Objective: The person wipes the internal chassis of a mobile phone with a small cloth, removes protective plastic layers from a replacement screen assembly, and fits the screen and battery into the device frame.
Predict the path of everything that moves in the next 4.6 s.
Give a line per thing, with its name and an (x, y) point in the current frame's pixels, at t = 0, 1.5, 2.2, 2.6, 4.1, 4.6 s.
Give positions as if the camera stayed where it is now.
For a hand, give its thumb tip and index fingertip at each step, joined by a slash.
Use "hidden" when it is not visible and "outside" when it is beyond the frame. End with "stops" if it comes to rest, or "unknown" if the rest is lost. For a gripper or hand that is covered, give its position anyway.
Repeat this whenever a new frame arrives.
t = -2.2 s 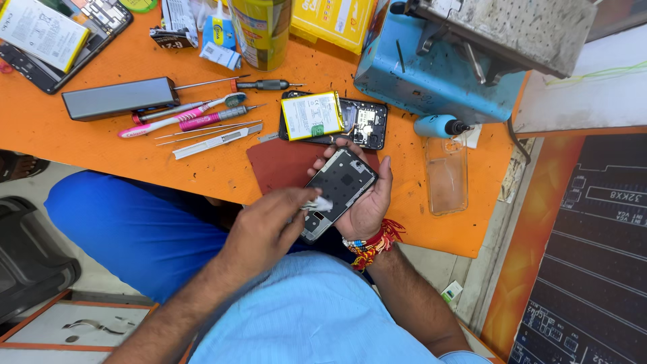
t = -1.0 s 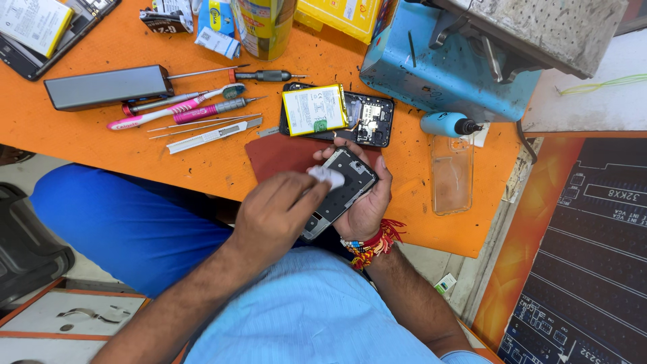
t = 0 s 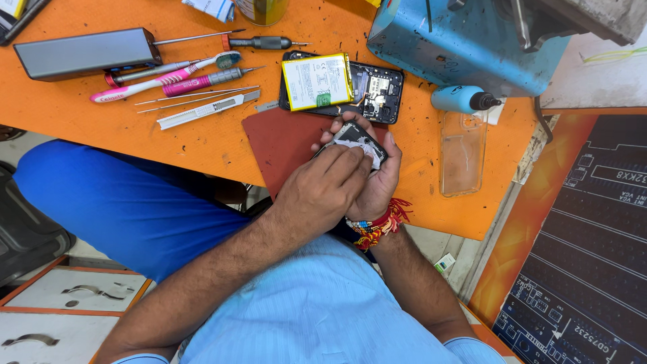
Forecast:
black phone chassis frame: (353, 150) (336, 168) (327, 171) (327, 168) (346, 157) (351, 158)
small white cloth: (360, 151) (314, 164) (282, 186) hidden (341, 161) (340, 147)
left hand: (357, 180)/(367, 155) (301, 169)/(299, 159) (277, 193)/(272, 187) (336, 300)/(352, 282) (328, 187)/(338, 161) (329, 184)/(337, 161)

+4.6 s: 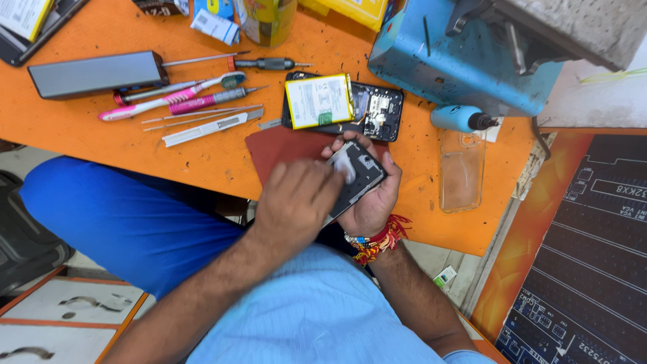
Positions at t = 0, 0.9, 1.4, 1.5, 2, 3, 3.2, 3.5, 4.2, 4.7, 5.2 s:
black phone chassis frame: (354, 177) (347, 177) (339, 185) (339, 187) (350, 186) (336, 188) (340, 187) (351, 195) (349, 194) (342, 198) (343, 197)
small white cloth: (344, 167) (363, 190) (368, 234) (338, 254) (324, 183) (284, 203) (312, 181) (322, 176) (347, 162) (364, 153) (368, 159)
left hand: (333, 202)/(341, 180) (347, 225)/(356, 201) (350, 245)/(368, 230) (317, 266)/(329, 258) (318, 191)/(318, 181) (285, 203)/(280, 197) (303, 194)/(298, 182) (352, 172)/(368, 147) (360, 163)/(372, 145) (366, 164)/(370, 149) (361, 159)/(371, 146)

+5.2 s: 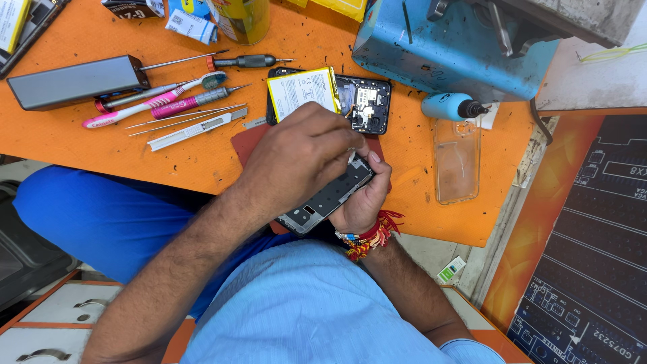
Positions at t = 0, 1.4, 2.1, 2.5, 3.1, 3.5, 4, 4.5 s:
black phone chassis frame: (333, 195) (334, 184) (340, 181) (339, 182) (338, 182) (394, 215) (353, 184) (351, 183)
small white cloth: (351, 156) (260, 192) (283, 194) (298, 226) (295, 210) (288, 245) (297, 221) (315, 220)
left hand: (343, 156)/(353, 142) (250, 207)/(251, 190) (282, 227)/(286, 215) (287, 262)/(297, 249) (282, 217)/(285, 206) (275, 274)/(283, 262) (295, 225)/(297, 213) (299, 236)/(309, 222)
right hand: (376, 153)/(344, 136) (394, 158)/(366, 140) (400, 156)/(372, 138) (401, 158)/(374, 140) (399, 158)/(372, 140) (483, 185)/(452, 172) (429, 179)/(397, 139) (421, 178)/(392, 146)

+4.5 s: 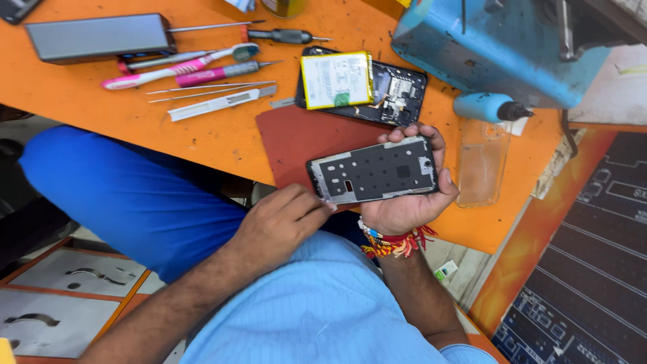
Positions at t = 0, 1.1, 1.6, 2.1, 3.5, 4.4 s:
black phone chassis frame: (373, 171) (350, 178) (379, 178) stops
small white cloth: (330, 206) (279, 136) (277, 145) stops
white and yellow screen box: hidden outside outside outside (342, 216) (201, 239)
left hand: (316, 222)/(328, 208) (319, 204)/(334, 146) (280, 148)/(267, 85) (168, 0)/outside (351, 289)/(330, 202) (332, 322)/(368, 119)
right hand: (451, 170)/(423, 135) (447, 178)/(438, 135) (459, 192)/(455, 155) (457, 198)/(451, 162) (385, 194)/(347, 178) (386, 209)/(375, 193)

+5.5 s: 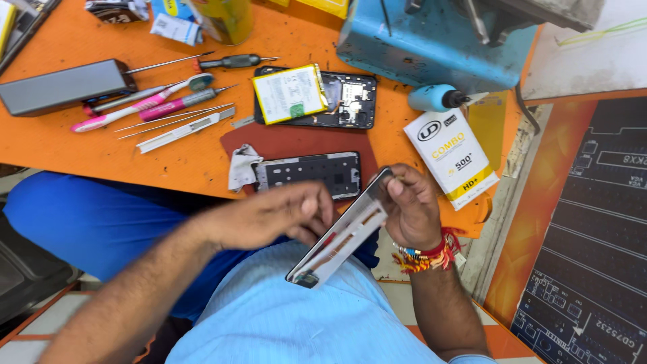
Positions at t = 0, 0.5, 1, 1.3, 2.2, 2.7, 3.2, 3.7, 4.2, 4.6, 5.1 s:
replacement screen assembly: (341, 229) (307, 173) (292, 176) (254, 185) (266, 207) (271, 226) (268, 208) (234, 167) (262, 180) (269, 180) (277, 180)
white protective sheet: (346, 239) (318, 193) (414, 143) (398, 154) (398, 154) (398, 154) hidden hidden hidden hidden hidden
red protective film: hidden hidden (282, 220) (278, 217) (309, 210) (297, 205) (285, 200) (272, 195) (279, 215) (279, 212) (284, 211)
left hand: (321, 209)/(330, 219) (277, 179)/(316, 169) (259, 196)/(309, 163) (256, 235)/(290, 148) (292, 246)/(271, 177) (291, 235)/(286, 180) (283, 216)/(282, 179) (277, 205)/(281, 196) (290, 228)/(292, 214) (293, 227)/(292, 212) (296, 226)/(292, 218)
right hand: (397, 184)/(386, 178) (384, 147)/(348, 131) (432, 145)/(455, 122) (457, 152)/(478, 139) (333, 221)/(329, 223) (349, 185)/(330, 171) (320, 197)/(317, 167) (327, 199)/(329, 168) (303, 197)/(308, 182) (305, 194)/(307, 183) (311, 194)/(311, 182)

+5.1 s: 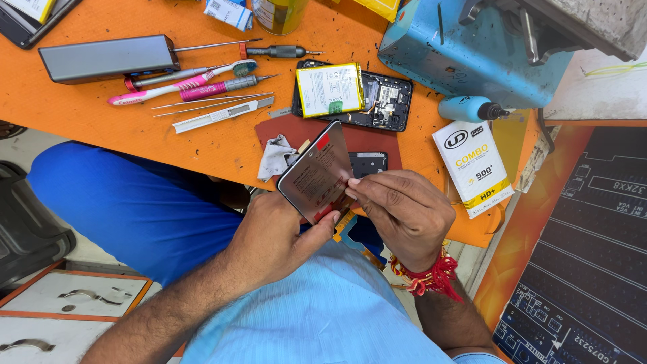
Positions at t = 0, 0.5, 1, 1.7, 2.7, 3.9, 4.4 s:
replacement screen assembly: (318, 175) (320, 175) (301, 167) (275, 152) (284, 168) (259, 155) (202, 140)
red protective film: (333, 207) (333, 208) (334, 205) (476, 191) (422, 167) stops
left hand: (332, 223)/(327, 214) (334, 224)/(329, 215) (316, 185)/(330, 183) (288, 169)/(309, 170) (337, 218)/(335, 202) (328, 203)/(315, 212) (293, 172)/(288, 168)
right hand: (352, 191)/(357, 180) (353, 192)/(360, 184) (349, 204)/(355, 204) (472, 175)/(484, 174) (348, 198)/(342, 181) (340, 211)/(351, 205) (394, 240)/(406, 238)

